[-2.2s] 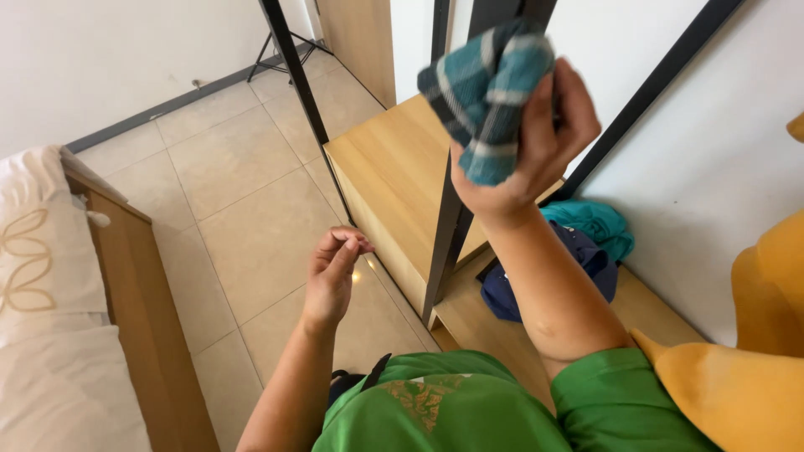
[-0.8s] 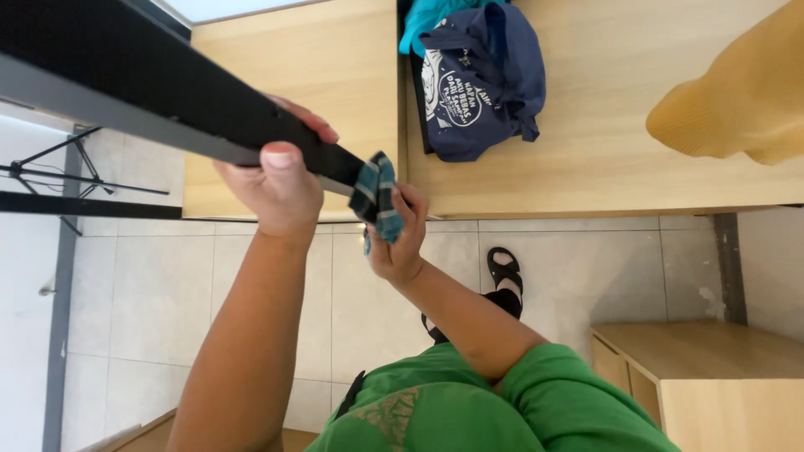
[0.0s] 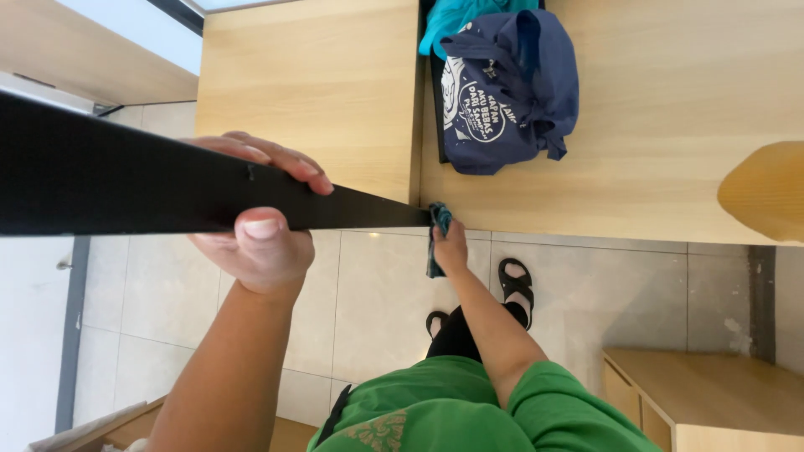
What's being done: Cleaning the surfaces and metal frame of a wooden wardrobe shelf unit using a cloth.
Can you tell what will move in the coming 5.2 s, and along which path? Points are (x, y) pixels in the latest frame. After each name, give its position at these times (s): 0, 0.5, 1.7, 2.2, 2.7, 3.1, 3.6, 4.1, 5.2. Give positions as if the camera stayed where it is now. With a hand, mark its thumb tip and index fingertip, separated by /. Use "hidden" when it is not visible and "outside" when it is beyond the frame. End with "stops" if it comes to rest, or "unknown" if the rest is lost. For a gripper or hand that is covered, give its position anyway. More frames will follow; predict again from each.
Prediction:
teal plaid cloth: (438, 229) (414, 209) hidden hidden hidden hidden hidden hidden hidden
left hand: (264, 224)/(251, 153) (307, 197)/(298, 185) (22, 25)/(289, 107) unknown
right hand: (434, 221)/(444, 216) (410, 221)/(422, 200) unknown

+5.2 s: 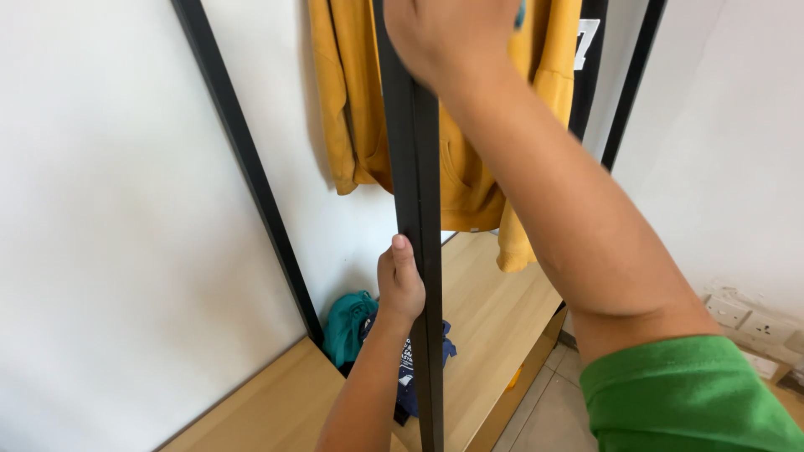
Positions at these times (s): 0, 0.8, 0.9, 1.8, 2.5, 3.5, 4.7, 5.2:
teal plaid cloth: hidden (399, 245) (412, 294) (352, 150) (398, 183) (448, 386) (432, 402) (397, 382)
left hand: (394, 241)/(417, 269) (380, 255)/(414, 255) (381, 262)/(404, 253) (352, 253)/(387, 239) (372, 241)/(410, 240) (411, 232)/(432, 241) (415, 252)/(430, 252) (387, 380)/(394, 367)

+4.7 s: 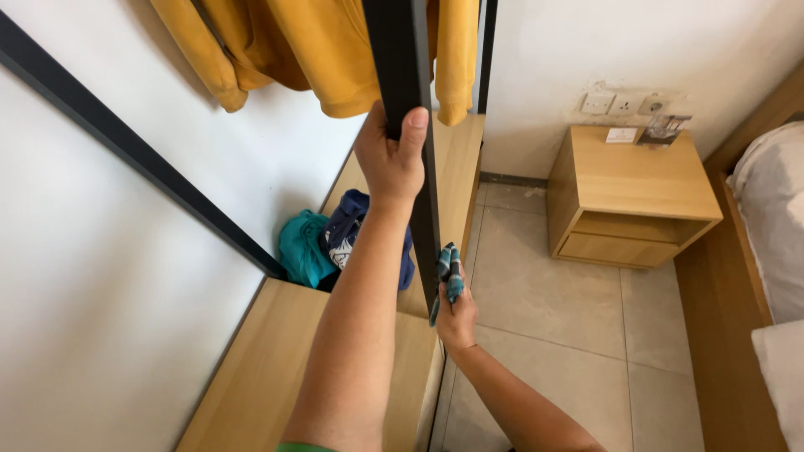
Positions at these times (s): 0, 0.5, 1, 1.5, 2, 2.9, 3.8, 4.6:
teal plaid cloth: (448, 274) (413, 272) (417, 273) (425, 290) (424, 287) (430, 245) (437, 229) (449, 281)
left hand: (422, 115)/(418, 119) (389, 278)/(386, 265) (411, 281)/(413, 270) (415, 297)/(413, 278) (416, 293)/(410, 273) (417, 287)/(411, 271) (413, 296)/(408, 294) (423, 311)/(422, 302)
right hand: (444, 279)/(456, 257) (420, 277)/(426, 253) (415, 284)/(428, 258) (426, 293)/(432, 279) (423, 283)/(434, 273) (429, 242)/(433, 234) (435, 233)/(436, 225) (446, 286)/(451, 277)

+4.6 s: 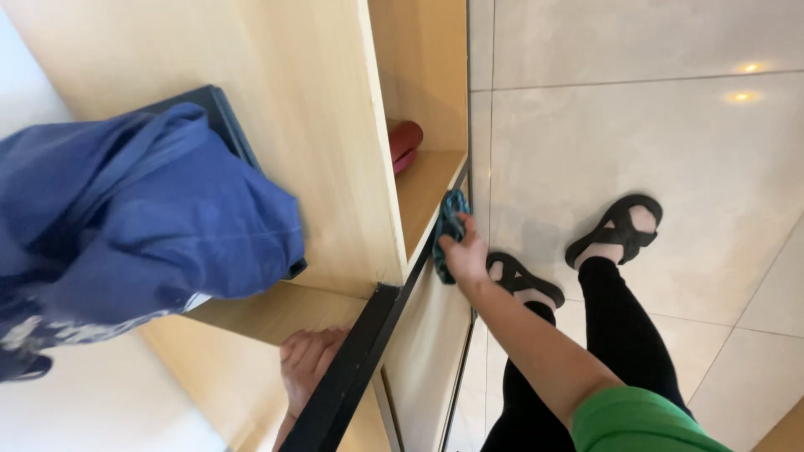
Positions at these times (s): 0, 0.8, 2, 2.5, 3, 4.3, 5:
left hand: (354, 353)/(348, 335) outside unknown

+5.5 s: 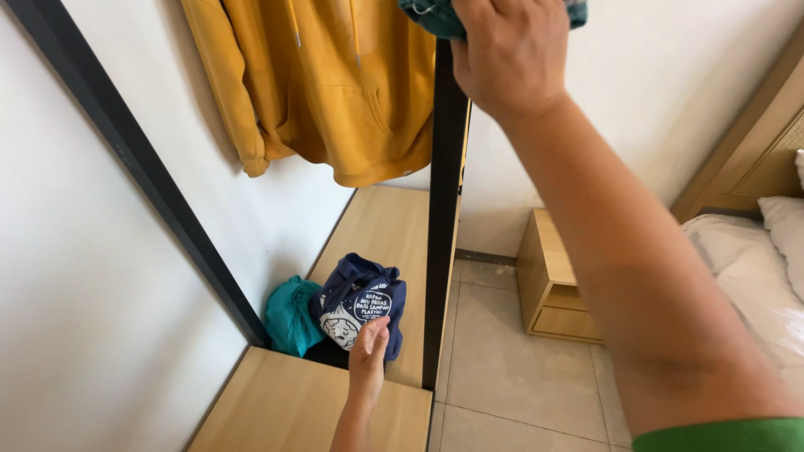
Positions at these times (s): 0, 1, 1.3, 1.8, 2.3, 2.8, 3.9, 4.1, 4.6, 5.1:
teal plaid cloth: (445, 136) (450, 269) (426, 145) (429, 273) (438, 335) (429, 293) (431, 351) (428, 371) (403, 356) (465, 80)
left hand: (383, 330)/(385, 320) (349, 347)/(360, 343) (358, 339)/(370, 334) (326, 364)/(343, 358) (324, 375)/(340, 372) (329, 385)/(343, 383) outside/(340, 424) outside/(349, 426) (405, 354)/(409, 338) (477, 103)/(445, 72)

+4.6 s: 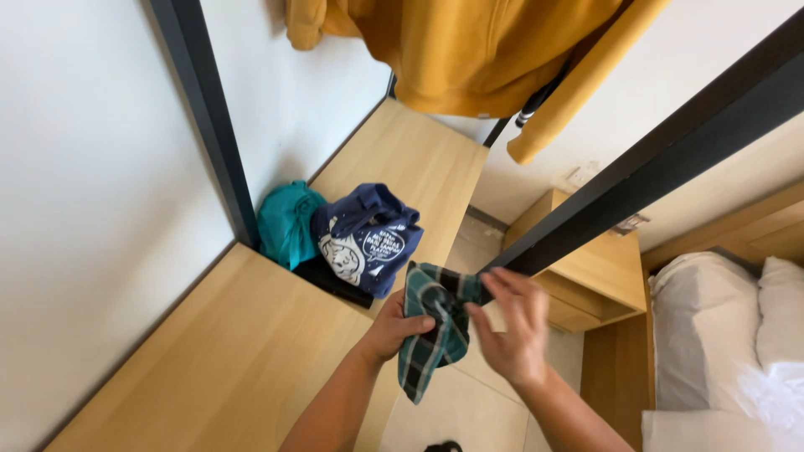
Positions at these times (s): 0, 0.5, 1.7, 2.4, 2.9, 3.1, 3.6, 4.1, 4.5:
teal plaid cloth: (436, 320) (744, 1) outside outside outside outside (718, 49) (527, 217) (635, 118)
left hand: (432, 315)/(438, 297) (739, 49)/outside outside outside (793, 40)/outside outside (687, 121)/(686, 34) (532, 237)/(527, 194) (610, 165)/(614, 104)
right hand: (480, 301)/(501, 280) (611, 214)/(627, 170) (604, 216)/(608, 190) (616, 211)/(641, 162) (623, 216)/(636, 174) (617, 219)/(645, 182) (612, 217)/(636, 176) (603, 218)/(624, 183) (600, 219)/(620, 181)

